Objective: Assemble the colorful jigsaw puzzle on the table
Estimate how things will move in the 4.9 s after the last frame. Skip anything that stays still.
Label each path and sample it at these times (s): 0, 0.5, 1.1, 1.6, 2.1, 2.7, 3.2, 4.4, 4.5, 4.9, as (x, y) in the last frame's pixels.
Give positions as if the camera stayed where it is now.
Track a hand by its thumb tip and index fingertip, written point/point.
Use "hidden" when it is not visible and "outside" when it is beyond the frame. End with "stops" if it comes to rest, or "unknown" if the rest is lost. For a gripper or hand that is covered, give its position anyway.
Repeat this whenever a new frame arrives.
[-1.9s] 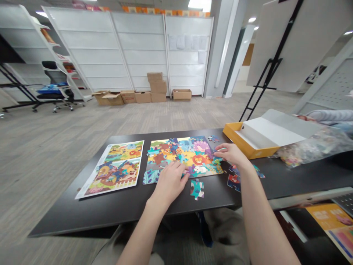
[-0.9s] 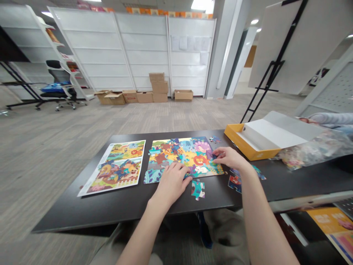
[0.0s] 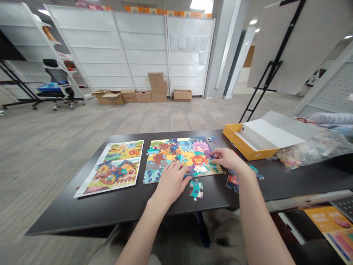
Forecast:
dark blue jigsaw piece: (121, 169) (121, 169) (121, 169) (121, 169) (121, 171) (120, 170) (118, 171) (108, 173) (117, 168) (123, 166)
left hand: (189, 177)/(189, 174) (190, 177)/(189, 173) (179, 172)/(180, 168) (99, 166)/(104, 162) (130, 171)/(127, 165) (122, 157)/(120, 155) (121, 179)/(117, 167) (107, 174)/(108, 169) (117, 171)/(116, 166) (126, 170)/(123, 164)
right hand: (213, 161)/(211, 156) (212, 162)/(211, 157) (210, 153)/(210, 152) (204, 151)/(205, 152) (197, 151)/(198, 152) (200, 151)/(201, 153) (201, 152)/(202, 154) (197, 153)/(198, 154) (197, 153)/(198, 154) (203, 152)/(203, 154)

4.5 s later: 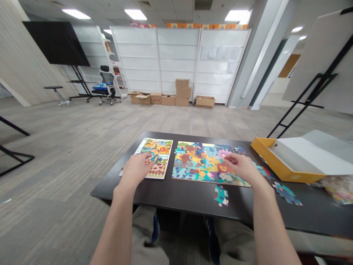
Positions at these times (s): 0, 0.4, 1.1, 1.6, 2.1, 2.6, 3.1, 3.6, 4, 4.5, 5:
dark blue jigsaw piece: (151, 159) (155, 158) (204, 147) (210, 145) (209, 145) hidden hidden hidden hidden hidden hidden
reddish-brown jigsaw piece: hidden hidden hidden hidden hidden (191, 149) (189, 148) (189, 148) (183, 142) (155, 157) (156, 156)
left hand: (152, 162)/(150, 157) (158, 163)/(155, 157) (202, 152)/(206, 146) (209, 148)/(213, 147) (209, 143)/(212, 143) (195, 145)/(195, 141) (192, 146)/(190, 145) (190, 152)/(188, 145) (184, 143)/(181, 139) (156, 156)/(151, 154) (181, 154)/(181, 150)

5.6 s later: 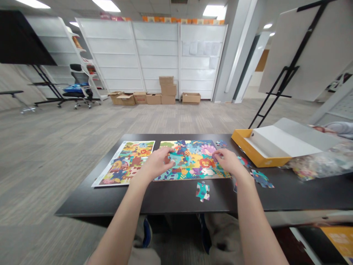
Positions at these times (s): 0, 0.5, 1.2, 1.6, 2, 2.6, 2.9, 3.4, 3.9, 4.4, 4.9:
teal jigsaw piece with white and purple patches: (202, 191) (202, 191) (202, 191) (202, 191) (202, 191) (202, 191) (202, 191) (203, 193) (196, 164) (196, 164) (186, 158)
turquoise jigsaw piece: (175, 158) (203, 163) (210, 161) (210, 159) (209, 159) (208, 159) (208, 159) (208, 159) hidden hidden hidden
left hand: (172, 161)/(174, 153) (201, 166)/(202, 161) (207, 165)/(208, 164) (209, 166)/(211, 166) (209, 166)/(211, 167) (197, 162)/(204, 160) (189, 165)/(193, 161) (198, 197)/(203, 188) (196, 166)/(198, 164) (197, 166)/(200, 165) (185, 160)/(187, 157)
right hand: (217, 156)/(213, 157) (222, 159)/(217, 159) (221, 162)/(217, 162) (221, 162)/(217, 161) (221, 165)/(214, 165) (220, 166)/(213, 166) (228, 159)/(224, 158) (243, 163)/(239, 162) (218, 161)/(214, 161) (217, 164)/(213, 163) (216, 164)/(213, 164)

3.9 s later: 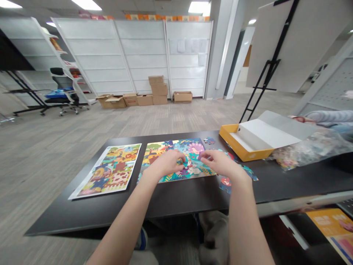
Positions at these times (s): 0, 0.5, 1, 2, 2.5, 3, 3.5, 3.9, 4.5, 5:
teal jigsaw piece with white and purple patches: (182, 164) (182, 163) (171, 159) (173, 163) (170, 163) (173, 163) (172, 164) (171, 163) (167, 163) (167, 161)
left hand: (181, 166)/(184, 164) (183, 165)/(186, 165) (170, 161)/(172, 157) (172, 167)/(177, 159) (169, 167)/(174, 160) (174, 166)/(177, 163) (175, 167)/(177, 164) (173, 167)/(177, 167) (167, 165)/(169, 160) (167, 161)/(170, 158)
right hand: (202, 159)/(200, 159) (202, 162)/(199, 161) (202, 162)/(199, 162) (198, 162)/(197, 162) stops

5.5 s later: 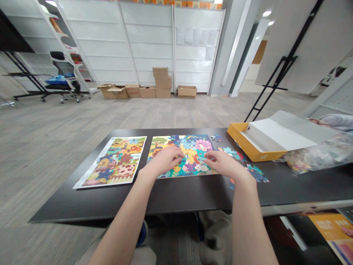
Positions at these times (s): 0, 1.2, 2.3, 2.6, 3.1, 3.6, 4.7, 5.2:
teal jigsaw piece with white and purple patches: (178, 159) (171, 153) (200, 189) stops
blue patterned jigsaw piece: hidden (255, 170) (252, 169) (245, 160) (199, 151) (190, 147) (189, 144) (189, 143)
left hand: (180, 158)/(183, 159) (175, 157)/(172, 148) (197, 197)/(205, 186) (200, 193)/(205, 186) (195, 157)/(192, 154) (191, 154)/(187, 146) (186, 148)/(191, 146) (188, 147)/(191, 145)
right hand: (205, 160)/(204, 159) (251, 155)/(247, 156) (254, 173)/(257, 168) (248, 159)/(252, 158) (202, 152)/(201, 145) (193, 149)/(199, 153) (203, 158)/(202, 156) (202, 158)/(202, 156)

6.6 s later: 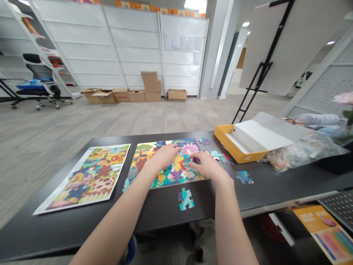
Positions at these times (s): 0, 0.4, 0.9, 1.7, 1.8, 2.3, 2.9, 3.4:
light blue jigsaw piece: (216, 155) (215, 155) (216, 154) (166, 161) (161, 161) (166, 157) (175, 165) (177, 166)
left hand: (174, 153)/(182, 150) (173, 152)/(179, 142) (159, 169)/(163, 154) (162, 168)/(163, 155) (159, 166)/(159, 153) (156, 164)/(158, 157) (170, 176)/(172, 170) (175, 178)/(179, 171)
right hand: (190, 162)/(190, 158) (217, 149)/(214, 149) (219, 158)/(220, 153) (169, 166)/(174, 161) (163, 170)/(169, 164) (169, 163)/(176, 161) (182, 166)/(186, 170) (187, 167)/(188, 166)

